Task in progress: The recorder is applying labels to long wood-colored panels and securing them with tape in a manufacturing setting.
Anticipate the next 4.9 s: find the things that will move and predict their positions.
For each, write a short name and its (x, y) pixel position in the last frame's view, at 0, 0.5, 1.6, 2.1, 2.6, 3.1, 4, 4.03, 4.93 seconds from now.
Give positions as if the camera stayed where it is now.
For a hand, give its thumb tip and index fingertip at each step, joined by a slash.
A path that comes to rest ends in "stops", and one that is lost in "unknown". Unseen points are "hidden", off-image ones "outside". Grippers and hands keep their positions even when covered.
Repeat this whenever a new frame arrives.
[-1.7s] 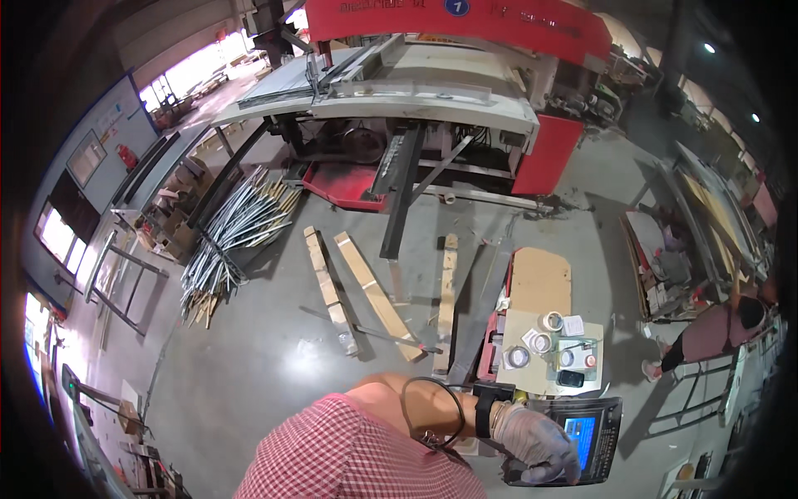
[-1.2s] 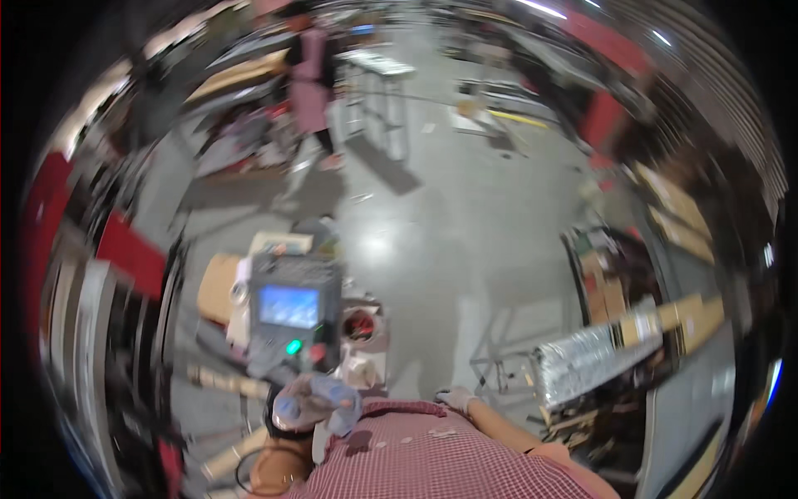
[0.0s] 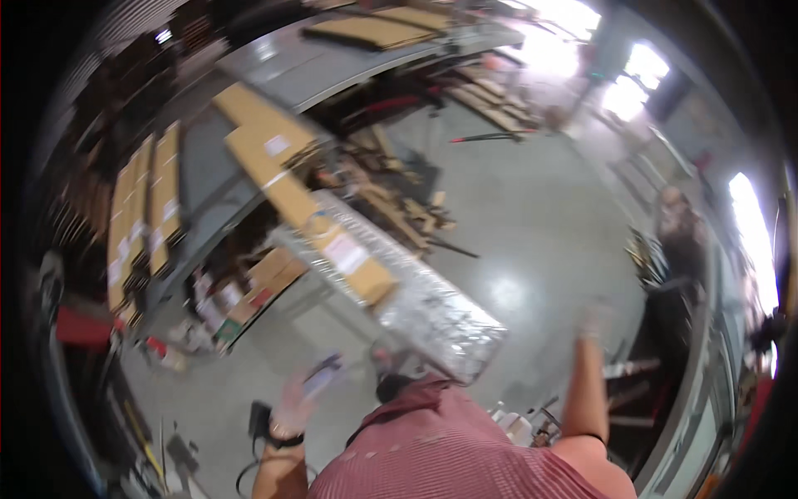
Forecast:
bundle of long wood-colored panels: (303, 215) (303, 215) (279, 184) (294, 199) (303, 204) (272, 172) (289, 192) (287, 193) (282, 180)
roll of white tape: (320, 227) (320, 227) (322, 172) (320, 190) (306, 167) (268, 148) (258, 198) (257, 196) (313, 170)
left hand: (330, 377)/(336, 359) (262, 241)/(274, 239) (268, 197)/(271, 200) (295, 202)/(302, 205) (294, 199)/(295, 201) (266, 171)/(272, 182) (266, 206)/(273, 205) (266, 204)/(270, 203) (274, 187)/(278, 191)
right hand: (580, 300)/(589, 294) (382, 259)/(367, 238) (316, 191)/(328, 187) (329, 203)/(334, 200) (312, 184)/(318, 182) (277, 147)/(277, 152) (292, 213)/(298, 185) (291, 212)/(297, 184) (316, 191)/(317, 189)

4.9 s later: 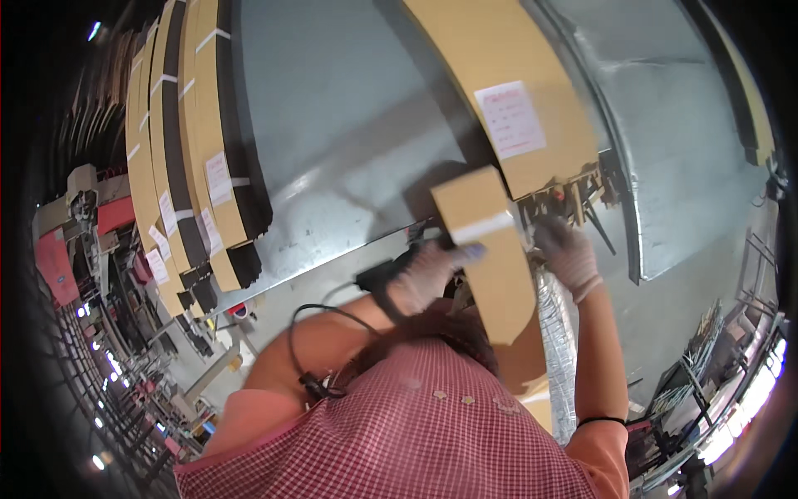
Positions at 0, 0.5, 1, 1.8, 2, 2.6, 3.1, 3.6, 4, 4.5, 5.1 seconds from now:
bundle of long wood-colored panels: (501, 281) (286, 114) (242, 134) stops
bundle of long wood-colored panels: (484, 69) (484, 69) (472, 61) (462, 130) (480, 147) (488, 176) (472, 148) (472, 136) (482, 152) (495, 182) (495, 182)
roll of white tape: (550, 215) hidden hidden hidden hidden (549, 227) (445, 244) (509, 240) (553, 217) (546, 267) (553, 222)
left hand: (469, 233)/(465, 208) (356, 132)/(348, 122) (494, 136)/(468, 119) (492, 220)/(492, 224) (511, 243)/(507, 238) (477, 243)/(485, 237) (447, 239)/(456, 235) (502, 256)/(493, 227) (484, 219)/(465, 204) (499, 312)/(490, 305) (492, 249)/(503, 235)
right hand: (535, 243)/(533, 225) (482, 259)/(480, 233) (554, 169)/(544, 170) (529, 246)/(531, 221) (549, 271)/(555, 234) (529, 228)/(520, 221) (488, 269)/(511, 214) (507, 256)/(508, 246) (551, 221)/(549, 204) (525, 308)/(520, 288) (538, 219)/(522, 206)

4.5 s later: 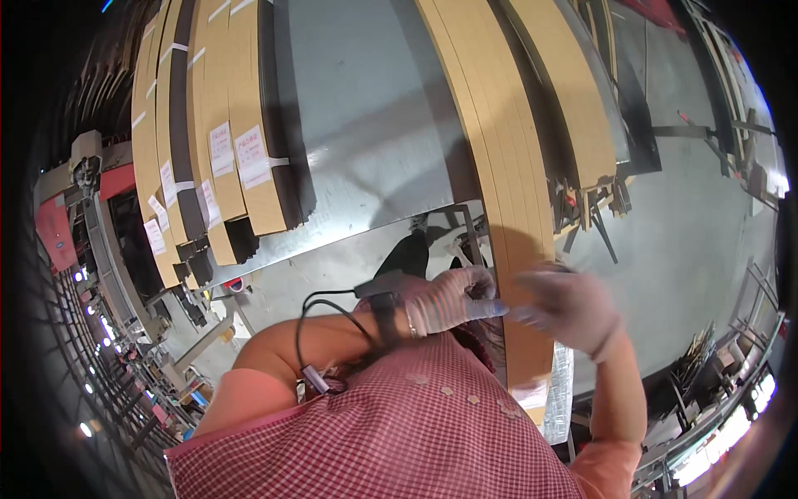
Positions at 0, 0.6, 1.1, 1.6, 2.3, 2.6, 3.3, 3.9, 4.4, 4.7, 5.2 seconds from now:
bundle of long wood-colored panels: (506, 181) (506, 181) (510, 183) (518, 205) (507, 274) (505, 279) (531, 291) (506, 334) (513, 305) (507, 300) (489, 324)
roll of white tape: (551, 274) (562, 226) (505, 245) (559, 220) (562, 231) (563, 236) (523, 249) (488, 260) (538, 230) (559, 191) (584, 219)
left hand: (497, 313)/(489, 305) (496, 246)/(509, 233) (492, 256)/(490, 243) (504, 258)/(493, 233) (497, 246)/(496, 230) (495, 271)/(482, 243) (496, 263)/(502, 260) (468, 269)/(468, 252) (486, 245)/(481, 216) (477, 238)/(458, 207) (462, 231)/(469, 213)
right hand: (524, 314)/(522, 292) (547, 223)/(532, 207) (503, 260)/(545, 205) (549, 220)/(551, 217) (546, 255)/(546, 228) (540, 260)/(544, 221) (539, 227)/(525, 224) (478, 259)/(514, 205) (528, 223)/(536, 223) (534, 208)/(535, 204) (483, 235)/(496, 227)

